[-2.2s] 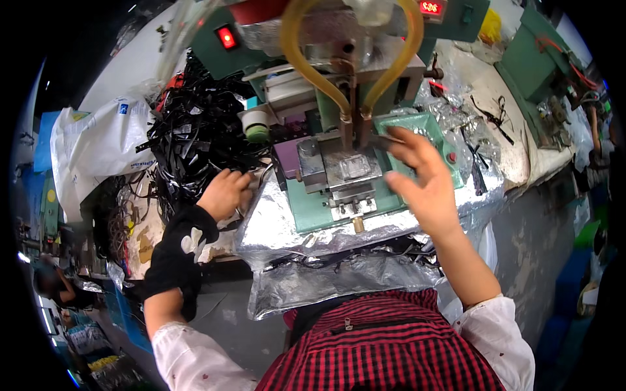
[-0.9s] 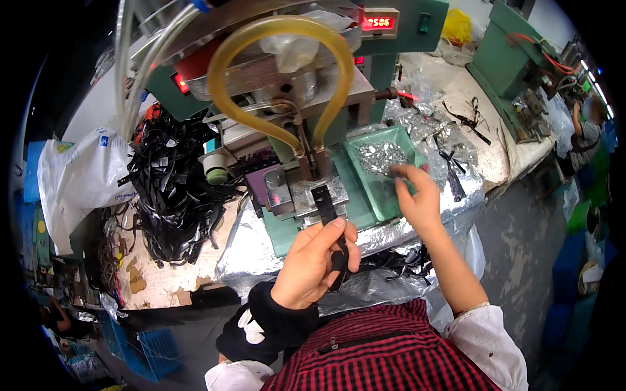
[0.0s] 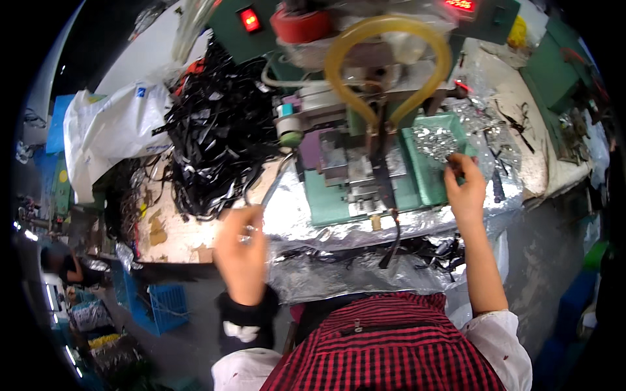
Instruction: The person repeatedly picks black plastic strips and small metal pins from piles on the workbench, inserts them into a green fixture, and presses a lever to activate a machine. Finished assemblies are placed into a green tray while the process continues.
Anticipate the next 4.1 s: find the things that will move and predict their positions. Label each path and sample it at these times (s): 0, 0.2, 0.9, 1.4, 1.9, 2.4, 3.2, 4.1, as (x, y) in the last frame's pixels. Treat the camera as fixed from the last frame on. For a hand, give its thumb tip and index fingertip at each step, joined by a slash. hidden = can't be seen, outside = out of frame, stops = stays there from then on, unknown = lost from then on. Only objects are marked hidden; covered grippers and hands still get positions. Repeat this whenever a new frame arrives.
black plastic strip: hidden hidden (263, 181) (331, 221) (373, 203) hidden hidden hidden
black plastic strip: hidden hidden hidden hidden hidden (251, 160) (282, 203) (386, 202)
left hand: (262, 219)/(260, 212) (231, 190)/(225, 190) (260, 181)/(260, 177) (346, 240)/(343, 229) (382, 246)/(394, 239) (240, 164)/(239, 165) (268, 210)/(267, 208) (388, 239)/(385, 228)
right hand: (447, 170)/(450, 161) (434, 154)/(433, 148) (385, 147)/(391, 126) (369, 192)/(386, 138) (469, 137)/(473, 119) (457, 162)/(455, 150) (437, 179)/(440, 175) (452, 162)/(451, 156)

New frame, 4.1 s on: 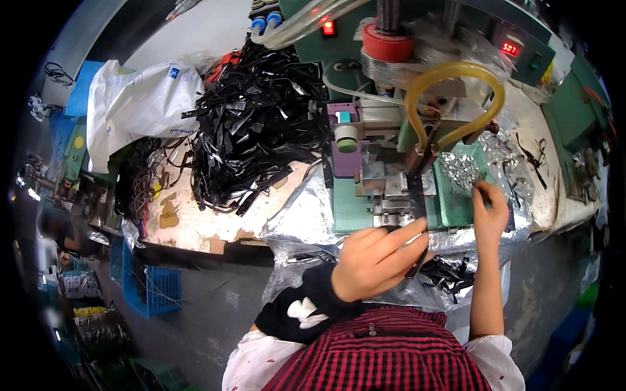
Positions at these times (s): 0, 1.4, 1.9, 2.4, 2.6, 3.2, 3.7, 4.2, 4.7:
black plastic strip: (421, 217) (412, 227) hidden hidden hidden hidden hidden hidden hidden
black plastic strip: hidden (289, 182) (415, 221) hidden hidden hidden hidden hidden hidden
black plastic strip: hidden hidden hidden hidden (307, 155) (284, 163) (413, 212) (425, 216) (425, 216)
left hand: (417, 252)/(418, 241) (289, 180)/(290, 174) (411, 238)/(421, 233) (368, 255)/(372, 244) (302, 161)/(312, 154) (300, 156)/(296, 148) (419, 238)/(425, 233) (312, 151)/(307, 150) (213, 206)/(213, 207)
right hand: (478, 190)/(478, 184) (420, 173)/(437, 147) (447, 171)/(460, 137) (490, 187)/(496, 169) (475, 177)/(478, 160) (463, 197)/(468, 193) (483, 175)/(483, 168) (480, 191)/(481, 184) (488, 212)/(489, 208)

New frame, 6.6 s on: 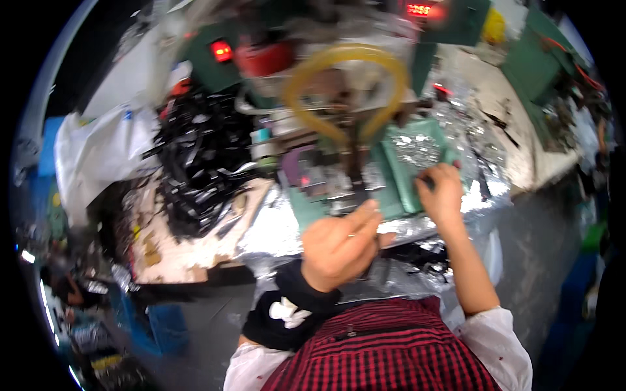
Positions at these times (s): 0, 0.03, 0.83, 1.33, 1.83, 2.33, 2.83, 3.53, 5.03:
black plastic strip: (363, 200) (374, 200) (378, 217) (378, 217) hidden hidden hidden hidden hidden
black plastic strip: hidden hidden (214, 215) (249, 193) (287, 225) (241, 158) (356, 209) (387, 216) hidden
left hand: (386, 241)/(386, 221) (387, 248)/(387, 224) (218, 213)/(216, 209) (253, 188)/(258, 186) (317, 222)/(305, 213) (265, 144)/(263, 137) (370, 213)/(381, 211) (249, 258)/(251, 253) (320, 212)/(326, 203)
right hand: (427, 182)/(429, 178) (426, 181)/(428, 178) (461, 200)/(462, 194) (376, 165)/(385, 144) (368, 166)/(381, 134) (366, 173)/(383, 133) (438, 178)/(432, 163) (437, 184)/(438, 179) (377, 199)/(381, 144)

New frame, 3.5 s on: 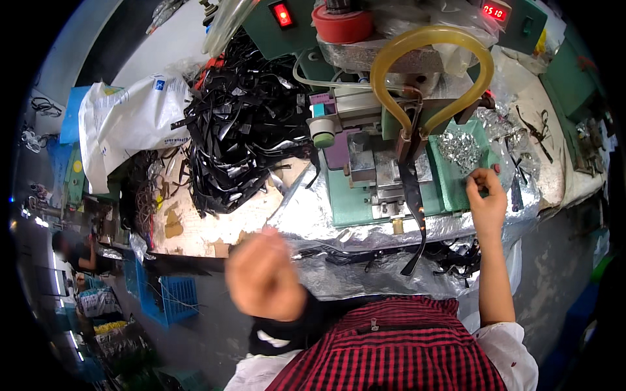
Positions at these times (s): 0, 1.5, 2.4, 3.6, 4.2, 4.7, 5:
black plastic strip: hidden (334, 233) (406, 196) (409, 213) hidden hidden hidden
black plastic strip: hidden hidden hidden (298, 188) (395, 201) (407, 201) (408, 200)
left hand: (279, 246)/(282, 241) (361, 202)/(371, 194) (408, 222)/(419, 211) (285, 178)/(285, 175) (393, 226)/(406, 220) (412, 213)/(422, 208) (408, 228)/(416, 215)
right hand: (471, 182)/(471, 177) (417, 193)/(425, 136) (463, 178)/(468, 176) (417, 154)/(420, 139) (424, 184)/(430, 136) (475, 175)/(473, 163) (457, 176)/(460, 171)

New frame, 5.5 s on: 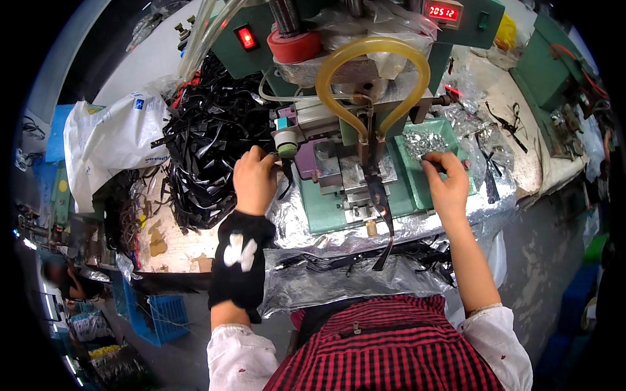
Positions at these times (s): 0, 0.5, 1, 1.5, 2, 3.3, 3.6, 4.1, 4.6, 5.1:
black plastic strip: hidden (257, 163) (264, 167) (377, 203) (377, 204) (380, 218) hidden hidden hidden hidden
black plastic strip: hidden hidden hidden hidden hidden (231, 173) (277, 147) (380, 202) (386, 210) (386, 210)
left hand: (271, 167)/(273, 161) (266, 163)/(266, 161) (240, 179)/(255, 162) (379, 213)/(391, 206) (374, 230)/(386, 216) (224, 173)/(225, 168) (271, 146)/(270, 136) (382, 222)/(391, 214) (357, 233)/(361, 227) (305, 170)/(300, 168)
right hand: (429, 165)/(428, 160) (437, 184)/(435, 175) (374, 164)/(390, 131) (437, 147)/(446, 114) (436, 179)/(439, 175) (380, 159)/(389, 136) (373, 168)/(387, 131) (446, 172)/(439, 158) (433, 183)/(437, 177) (438, 168)/(435, 161)

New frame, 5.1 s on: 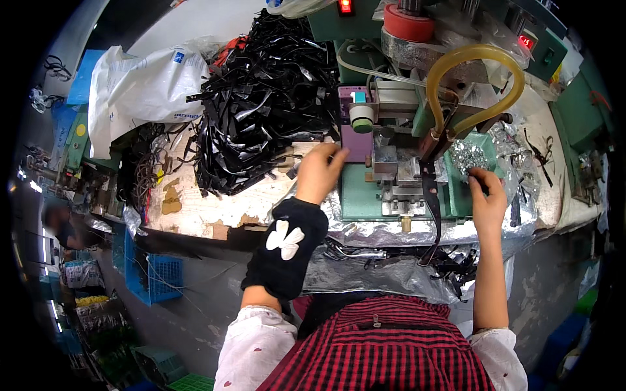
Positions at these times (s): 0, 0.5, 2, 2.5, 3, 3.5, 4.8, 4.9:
black plastic strip: hidden (307, 148) (433, 205) (433, 206) (433, 206) (435, 201) hidden hidden
black plastic strip: hidden hidden hidden hidden hidden (302, 152) (424, 203) (424, 203)
left hand: (344, 153)/(338, 151) (303, 160)/(299, 159) (400, 214)/(416, 209) (354, 160)/(337, 147) (315, 149)/(313, 145) (334, 145)/(336, 137) (294, 201)/(293, 194) (262, 172)/(266, 165)
right hand: (475, 179)/(473, 172) (458, 171)/(457, 162) (466, 189)/(471, 188) (471, 174)/(471, 166) (481, 207)/(481, 197) (424, 162)/(439, 132) (481, 189)/(483, 183) (481, 180)/(482, 173)

